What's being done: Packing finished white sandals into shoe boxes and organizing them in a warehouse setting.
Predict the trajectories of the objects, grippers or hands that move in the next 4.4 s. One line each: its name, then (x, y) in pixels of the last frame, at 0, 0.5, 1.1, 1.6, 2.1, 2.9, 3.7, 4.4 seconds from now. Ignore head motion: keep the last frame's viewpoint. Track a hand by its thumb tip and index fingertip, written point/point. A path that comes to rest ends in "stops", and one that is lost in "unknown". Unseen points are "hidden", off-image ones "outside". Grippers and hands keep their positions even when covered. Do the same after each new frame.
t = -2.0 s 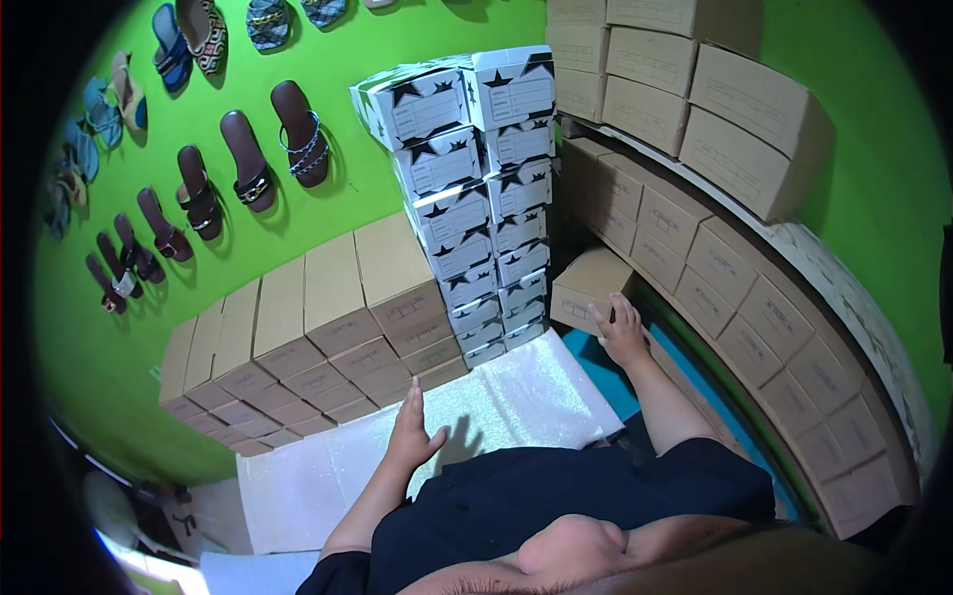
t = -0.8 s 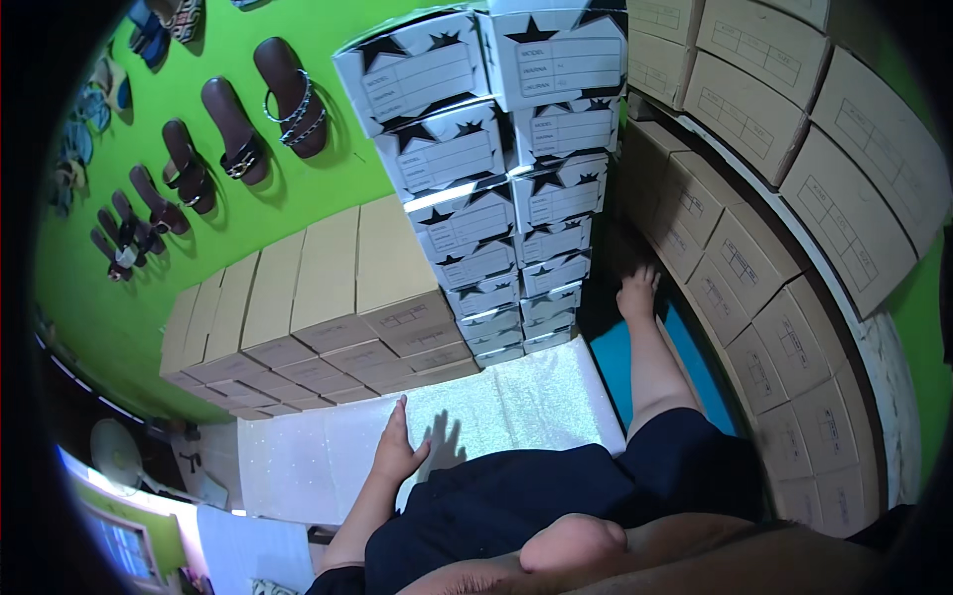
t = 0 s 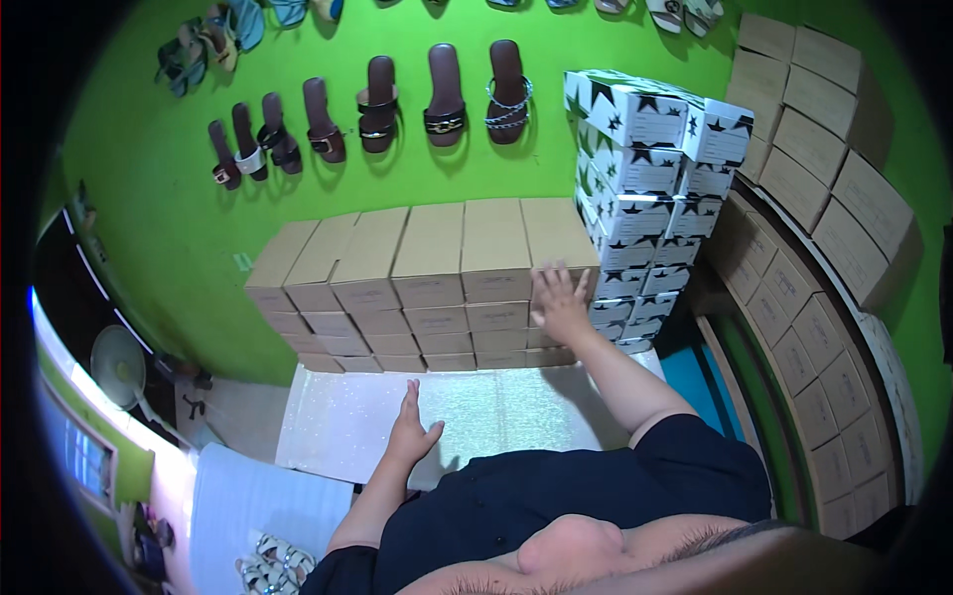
brown cardboard shoe box: (558, 244) (556, 240) (567, 261) (555, 347) (500, 396) (511, 419) stops
right hand: (535, 315)/(533, 274) (546, 286)/(538, 238) (570, 320)/(553, 287) (600, 419)/(594, 404) (554, 440)/(559, 379) (560, 458)/(539, 436) (553, 454)/(541, 440) (557, 464)/(539, 447)

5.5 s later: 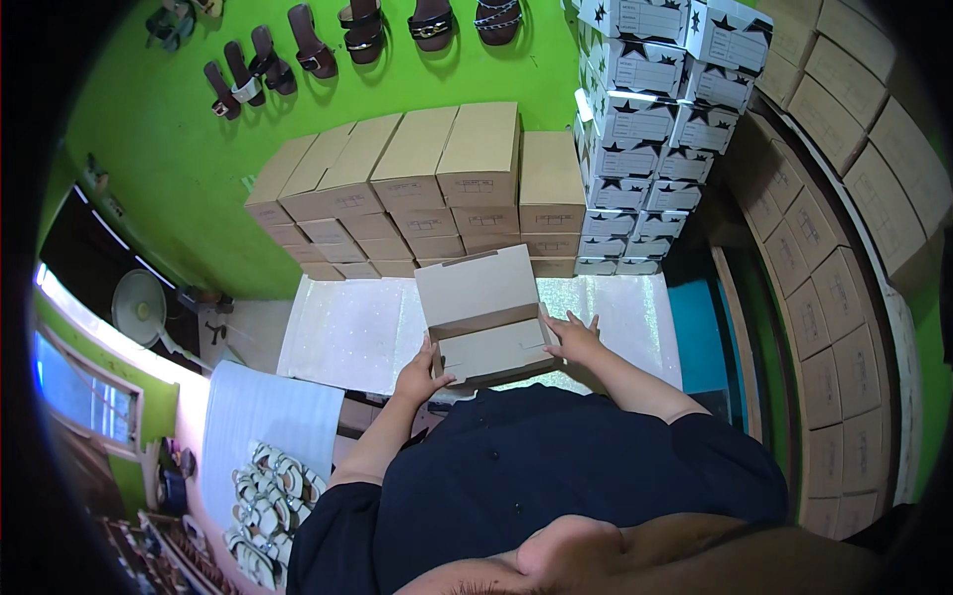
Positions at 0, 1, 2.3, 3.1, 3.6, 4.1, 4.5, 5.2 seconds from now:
pair of white sandals: hidden hidden (239, 496) (231, 491) (294, 404) (472, 351) (506, 344) (474, 354)
left hand: (450, 377)/(433, 343) (454, 377)/(436, 351) (249, 525)/(223, 513) (250, 512)/(225, 497) (270, 457)/(242, 432) (392, 394)/(370, 355) (453, 391)/(444, 363) (436, 400)/(435, 374)
right hand: (546, 353)/(545, 316) (545, 350)/(547, 311) (304, 518)/(272, 517) (276, 500)/(265, 500) (338, 417)/(316, 408) (474, 357)/(468, 340) (473, 351)/(470, 337) (499, 359)/(488, 346)

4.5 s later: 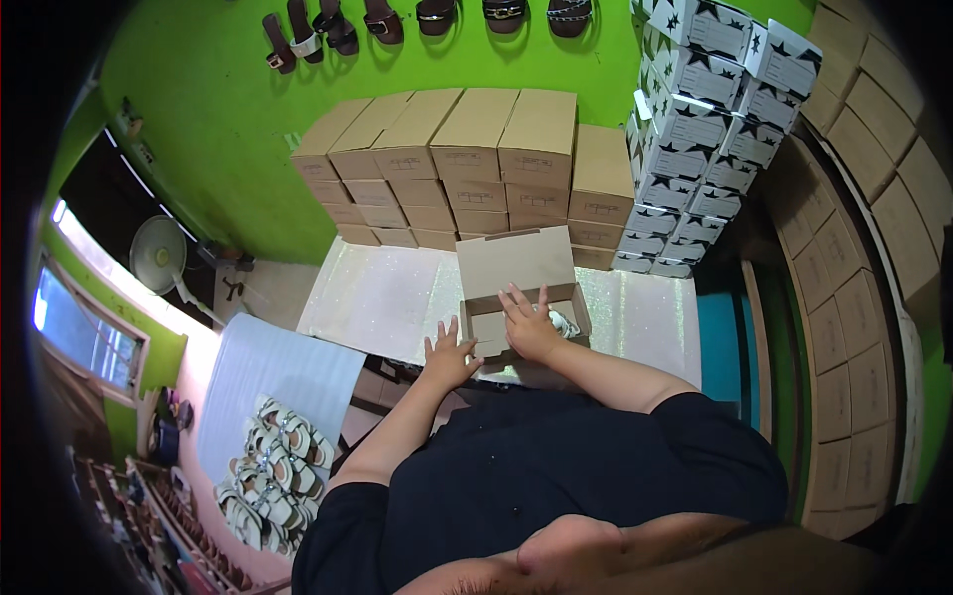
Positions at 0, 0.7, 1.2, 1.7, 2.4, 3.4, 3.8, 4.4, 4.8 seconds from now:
pair of white sandals: (545, 323) (505, 329) (505, 331) (512, 332) (511, 342) (516, 337) stops
left hand: (481, 366)/(476, 337) (462, 374)/(464, 347) (493, 354)/(499, 341) (489, 342)/(488, 338) (491, 357)/(492, 355) (468, 344)/(455, 305) (476, 373)/(467, 320) (473, 357)/(467, 319) (472, 354)/(465, 318)
right hand: (508, 328)/(507, 314) (530, 341)/(520, 327) (528, 351)/(521, 346) (539, 354)/(534, 345) (530, 365)/(532, 364) (581, 335)/(587, 311) (559, 380)/(577, 330) (565, 353)/(575, 321) (585, 281)/(579, 286)

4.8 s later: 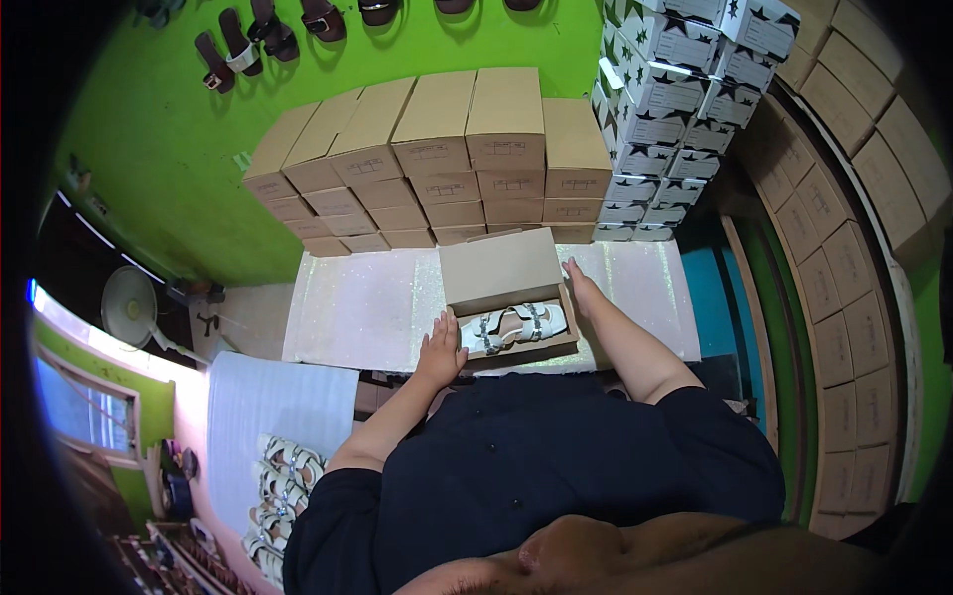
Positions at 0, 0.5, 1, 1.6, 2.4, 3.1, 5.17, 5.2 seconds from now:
brown cardboard shoe box: (508, 305) (509, 315) (512, 323) (498, 324) (459, 322) (369, 331) (767, 223) (766, 222)
left hand: (466, 351)/(452, 315) (456, 345)/(429, 312) (484, 356)/(462, 297) (479, 360)/(479, 314) (454, 360)/(452, 313) (436, 355)/(410, 300) (574, 296)/(573, 245) (574, 296)/(572, 245)
right hand: (569, 258)/(562, 263) (584, 275)/(561, 272) (568, 295)/(552, 288) (563, 295)/(545, 294) (550, 330)/(540, 291) (467, 347)/(448, 289) (728, 256)/(747, 234) (727, 255)/(746, 233)

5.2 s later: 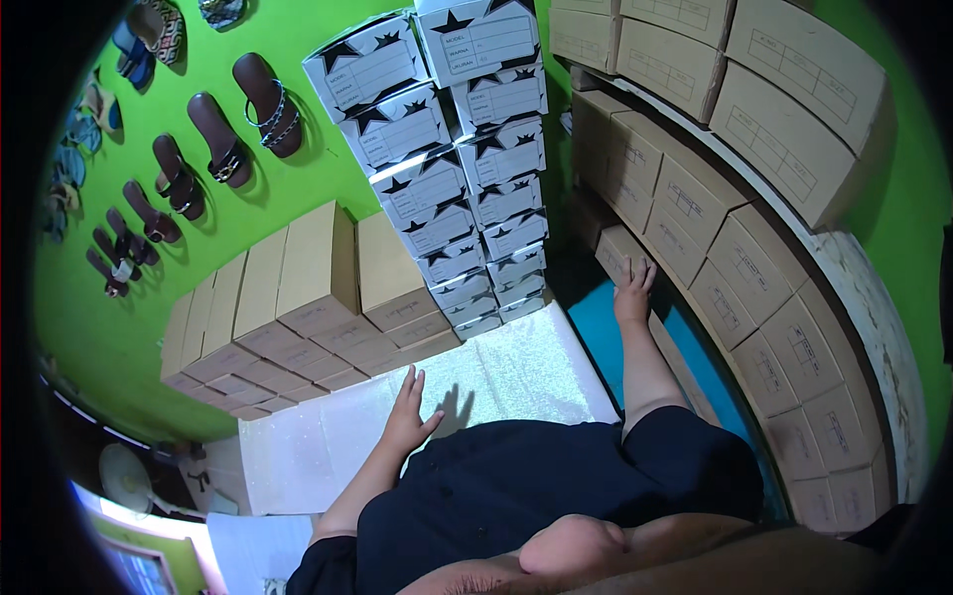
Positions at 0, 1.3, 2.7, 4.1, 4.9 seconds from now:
brown cardboard shoe box: (319, 272) (319, 272) (315, 258) (398, 422) (414, 426)
left hand: (443, 416)/(421, 370) (440, 420)/(420, 376) (323, 497)/(290, 467) (372, 464)/(352, 441) (407, 456)/(387, 419)
right hand: (618, 287)/(628, 257) (612, 289)/(624, 253) (346, 282)/(299, 258) (461, 421)/(447, 375) (456, 465)/(441, 451)

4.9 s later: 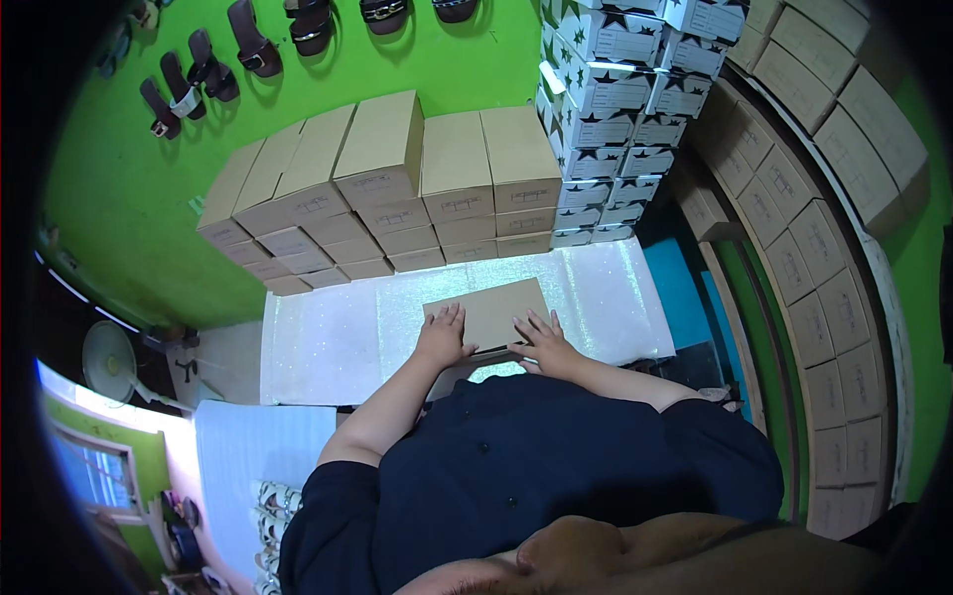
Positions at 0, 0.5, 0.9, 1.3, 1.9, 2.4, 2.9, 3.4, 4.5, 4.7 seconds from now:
left hand: (473, 350)/(459, 308) (465, 323)/(445, 310) (439, 307)/(440, 265) (444, 349)/(436, 306) (432, 353)/(426, 320) (451, 377)/(422, 321) (450, 380)/(429, 338) (435, 381)/(406, 321) (421, 333)/(423, 338) (421, 331)/(423, 339)
right hand: (523, 367)/(511, 349) (526, 363)/(510, 348) (527, 367)/(513, 355) (534, 359)/(527, 339) (543, 348)/(533, 338) (540, 352)/(533, 346) (541, 351)/(548, 346) (518, 299)/(521, 305) (488, 370)/(457, 348) (486, 375)/(453, 348)

